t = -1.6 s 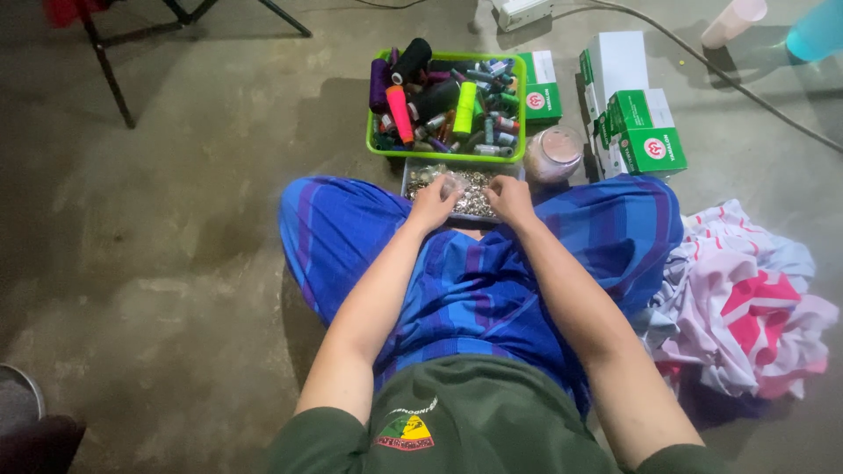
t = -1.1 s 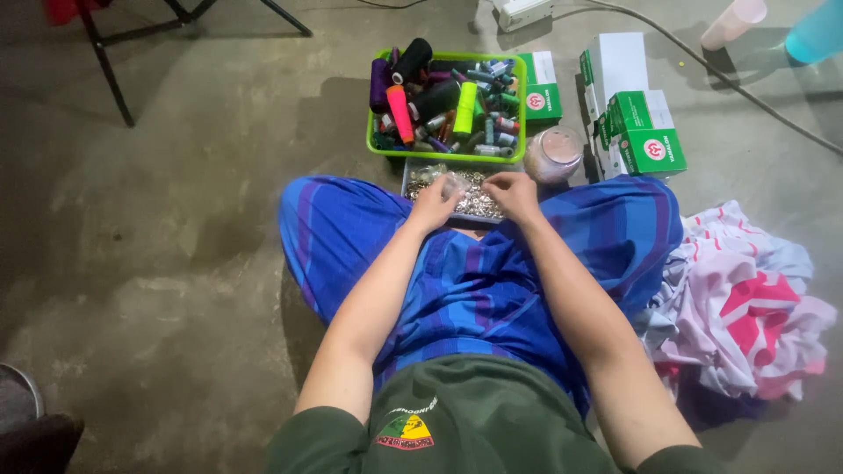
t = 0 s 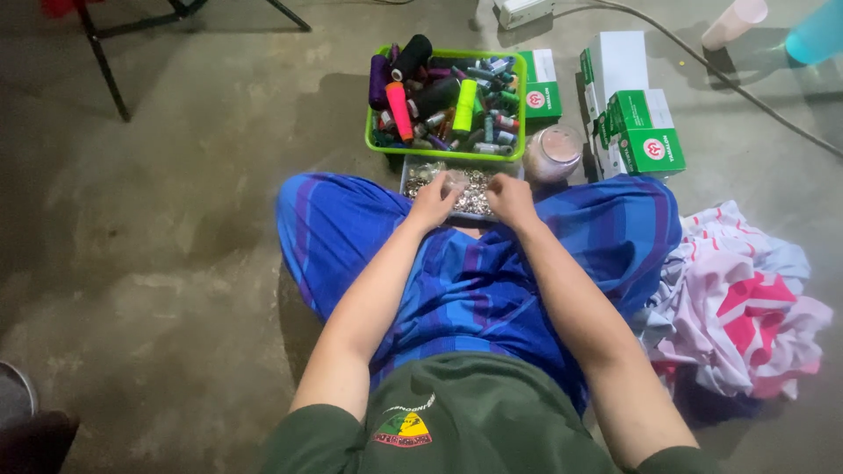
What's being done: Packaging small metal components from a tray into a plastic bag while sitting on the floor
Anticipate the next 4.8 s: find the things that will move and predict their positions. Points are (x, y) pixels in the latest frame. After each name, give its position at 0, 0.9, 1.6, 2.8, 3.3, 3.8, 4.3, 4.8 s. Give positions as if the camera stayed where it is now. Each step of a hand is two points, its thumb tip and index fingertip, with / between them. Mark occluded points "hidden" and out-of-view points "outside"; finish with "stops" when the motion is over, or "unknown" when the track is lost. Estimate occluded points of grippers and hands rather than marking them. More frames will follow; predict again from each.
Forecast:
left hand: (461, 191)/(456, 176) (461, 190)/(453, 180) (462, 191)/(453, 181) (461, 193)/(451, 182) (460, 192)/(453, 185) (467, 198)/(459, 186) (470, 207)/(461, 194) (469, 201)/(461, 194)
right hand: (486, 191)/(489, 187) (480, 207)/(479, 202) (487, 183)/(487, 178) (482, 203)/(480, 199) (480, 204)/(478, 202) (476, 185)/(477, 177) (472, 188)/(474, 178) (483, 181)/(488, 173)

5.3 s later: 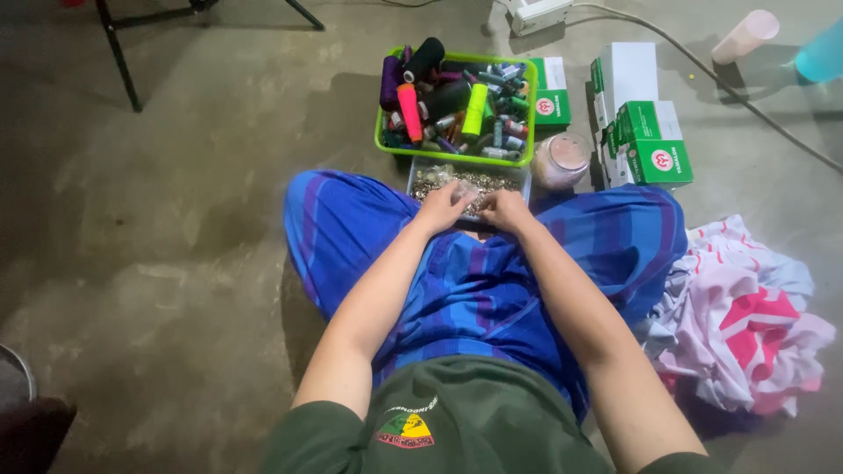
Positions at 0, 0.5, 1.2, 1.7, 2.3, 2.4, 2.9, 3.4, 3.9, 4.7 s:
right hand: (481, 212)/(479, 207) (482, 213)/(483, 210) (488, 211)/(484, 208) (485, 215)/(482, 214) (490, 195)/(489, 189) (488, 190)/(491, 182) (476, 197)/(475, 189) (493, 198)/(495, 196) (486, 211)/(486, 209) (489, 204)/(489, 203)

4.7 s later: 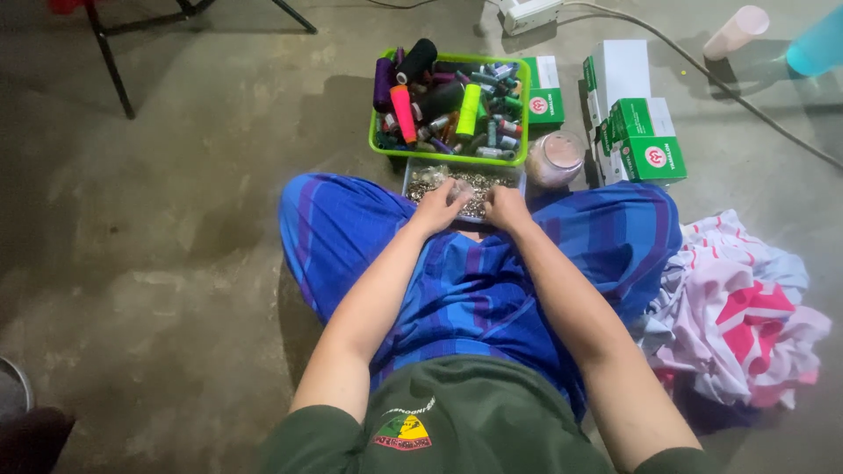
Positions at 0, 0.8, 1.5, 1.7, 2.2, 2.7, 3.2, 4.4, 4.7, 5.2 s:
right hand: (485, 204)/(486, 203) (486, 197)/(487, 193) (476, 190)/(477, 180) (473, 191)/(476, 182) (470, 192)/(471, 190) (476, 210)/(477, 207) stops

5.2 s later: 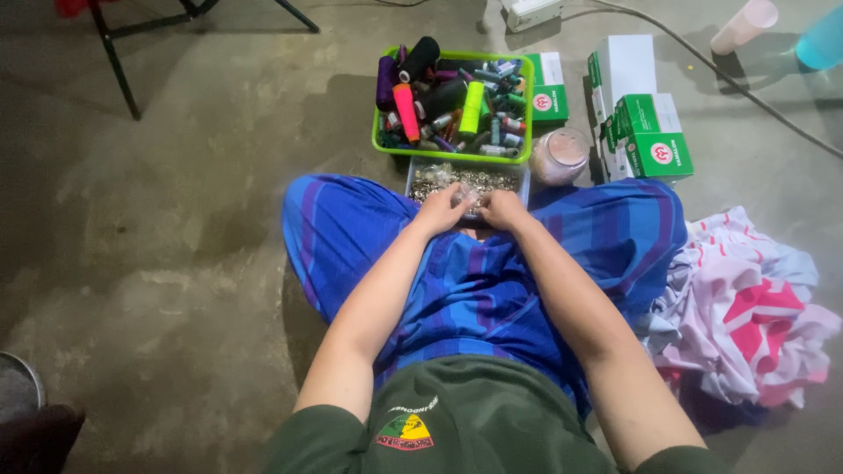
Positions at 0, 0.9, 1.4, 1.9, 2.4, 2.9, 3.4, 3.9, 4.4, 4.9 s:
right hand: (480, 209)/(481, 208) (481, 208)/(482, 207) (483, 206)/(484, 207) (484, 200)/(489, 201) (485, 201)/(486, 197) (491, 195)/(493, 187) (479, 210)/(481, 211) (480, 210)/(483, 210) (484, 202)/(486, 197) (474, 190)/(478, 184)

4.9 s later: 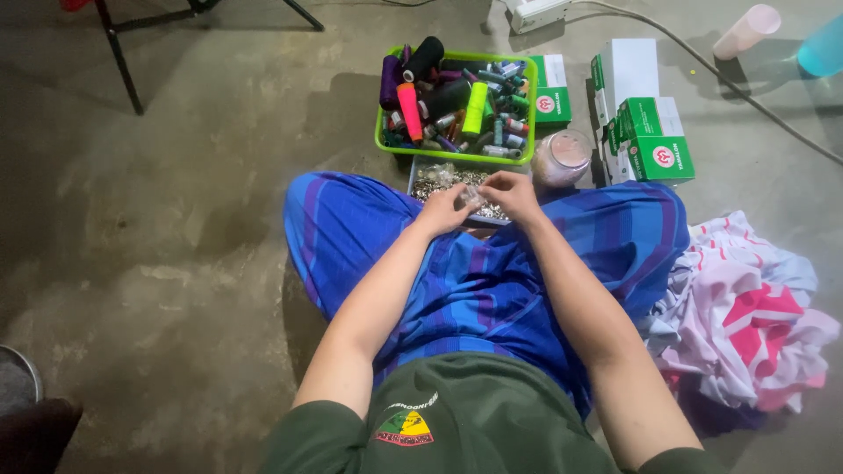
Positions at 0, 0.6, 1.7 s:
right hand: (477, 190)/(481, 184) (481, 184)/(484, 175) (480, 210)/(480, 208)

